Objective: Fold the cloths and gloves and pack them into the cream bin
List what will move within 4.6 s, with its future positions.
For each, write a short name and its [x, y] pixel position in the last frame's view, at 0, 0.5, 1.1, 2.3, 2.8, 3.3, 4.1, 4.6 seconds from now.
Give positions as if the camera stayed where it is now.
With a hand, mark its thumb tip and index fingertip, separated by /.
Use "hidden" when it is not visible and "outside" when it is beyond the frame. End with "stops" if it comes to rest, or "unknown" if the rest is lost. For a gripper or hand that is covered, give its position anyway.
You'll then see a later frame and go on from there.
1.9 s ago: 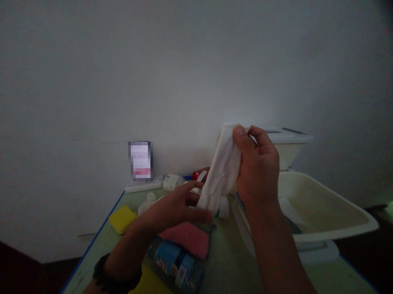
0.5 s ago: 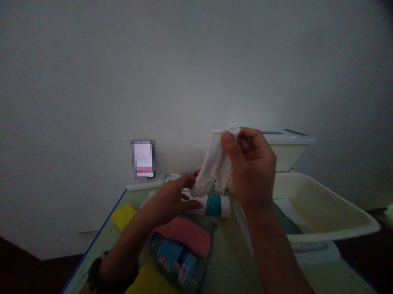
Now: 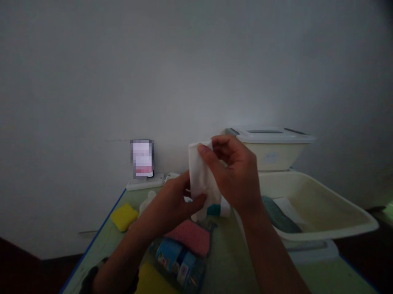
left hand: [206, 196]/[208, 187] [204, 198]/[204, 193] [213, 196]/[210, 185] [210, 209]/[206, 205] [207, 203]/[203, 202] [207, 203]/[206, 198] [200, 198]/[204, 197] [202, 196]/[206, 190]
right hand: [201, 148]/[207, 148] [204, 147]/[209, 148] [198, 151]/[203, 151] [200, 151]/[208, 151] [205, 147]/[213, 148] stops

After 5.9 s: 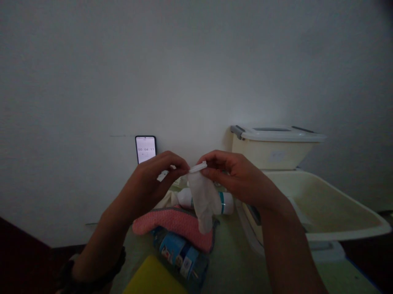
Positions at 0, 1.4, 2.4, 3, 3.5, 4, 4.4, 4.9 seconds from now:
white rubber glove: [204, 196] [198, 194] [194, 191] [190, 178] [194, 184] [178, 177] [174, 177] [178, 177]
left hand: [182, 172]/[187, 172] [182, 172]/[187, 171] [202, 196]/[199, 200] [193, 184]/[200, 188] [203, 192]/[205, 193] [186, 166]/[195, 158] [176, 159]/[186, 148] [181, 163]/[194, 158]
right hand: [202, 172]/[196, 169] [202, 173]/[196, 173] [202, 160]/[197, 156] [199, 162]/[194, 157] [200, 165]/[194, 159] [205, 162]/[200, 156] [191, 188]/[181, 188] [196, 193]/[187, 199]

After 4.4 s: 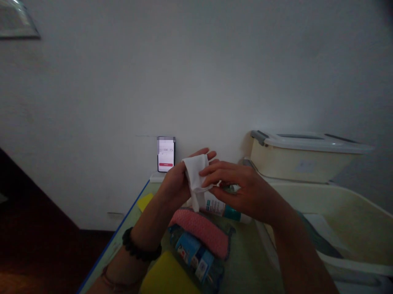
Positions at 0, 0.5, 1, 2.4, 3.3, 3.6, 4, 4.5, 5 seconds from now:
white rubber glove: [196, 178] [200, 178] [199, 176] [205, 192] [219, 173] [219, 174] [219, 174] [215, 183] [210, 177]
left hand: [198, 161]/[208, 151] [202, 165]/[215, 161] [201, 162]/[213, 156] [217, 181]/[226, 176] [220, 183]/[226, 170] [221, 192]/[227, 171] [225, 198]/[231, 184] [209, 169]/[209, 168] [209, 162]/[206, 161]
right hand: [213, 190]/[204, 189] [218, 196]/[209, 200] [215, 193]/[204, 193] [210, 187]/[205, 174] [218, 171]/[219, 161] [224, 162]/[222, 156] [225, 160]/[223, 154] [217, 170]/[215, 162] [219, 167]/[217, 165]

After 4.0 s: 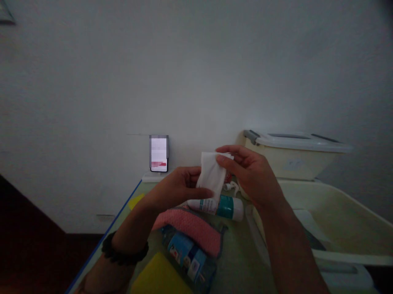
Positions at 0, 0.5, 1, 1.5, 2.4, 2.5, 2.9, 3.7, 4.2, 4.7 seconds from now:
white rubber glove: [211, 173] [207, 182] [202, 176] [201, 184] [200, 185] [201, 184] [208, 175] [207, 172] stops
left hand: [217, 197]/[223, 183] [201, 168]/[202, 167] [201, 161]/[199, 160] [206, 168]/[203, 159] [204, 171]/[208, 166] [204, 170]/[206, 164] [204, 169]/[191, 160] [203, 170]/[195, 170] [206, 174]/[204, 173] [205, 175]/[199, 171]
right hand: [217, 158]/[216, 153] [209, 169]/[208, 161] [211, 166]/[210, 164] [213, 168]/[213, 167] [213, 163]/[214, 165] [209, 169]/[213, 165] [215, 161]/[218, 157] [216, 158]/[223, 155] stops

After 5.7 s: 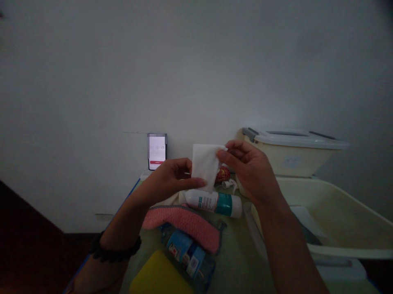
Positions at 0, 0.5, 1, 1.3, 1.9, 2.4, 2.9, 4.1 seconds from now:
white rubber glove: [205, 166] [199, 171] [201, 168] [200, 168] [231, 173] [317, 180] [326, 194] [312, 221]
left hand: [205, 186]/[196, 178] [206, 178]/[203, 164] [206, 181]/[208, 163] [206, 176]/[207, 164] [236, 180]/[229, 171] [317, 184]/[307, 186] [310, 195]/[308, 195] [306, 202]/[300, 202]
right hand: [218, 152]/[224, 150] [208, 161]/[215, 156] [213, 153]/[219, 149] [209, 158]/[210, 155] [235, 172]/[237, 171] [321, 176]/[313, 174] [329, 190]/[315, 186] [307, 218]/[301, 214]

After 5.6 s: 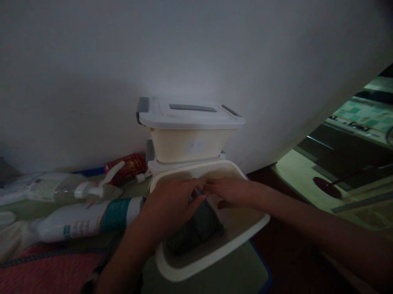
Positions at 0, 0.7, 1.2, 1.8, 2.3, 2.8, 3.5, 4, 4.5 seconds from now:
pink cloth with gray trim: [52, 270] [52, 270] [52, 270] [52, 270] outside [46, 277] [60, 256] stops
left hand: [201, 197]/[200, 197] [201, 198]/[200, 196] [198, 184]/[199, 184] [29, 270]/[27, 277] outside outside outside outside outside
right hand: [221, 209]/[204, 196] [221, 209]/[221, 215] [218, 196]/[212, 202] [104, 260]/[110, 258] outside [65, 279]/[61, 277] outside outside outside

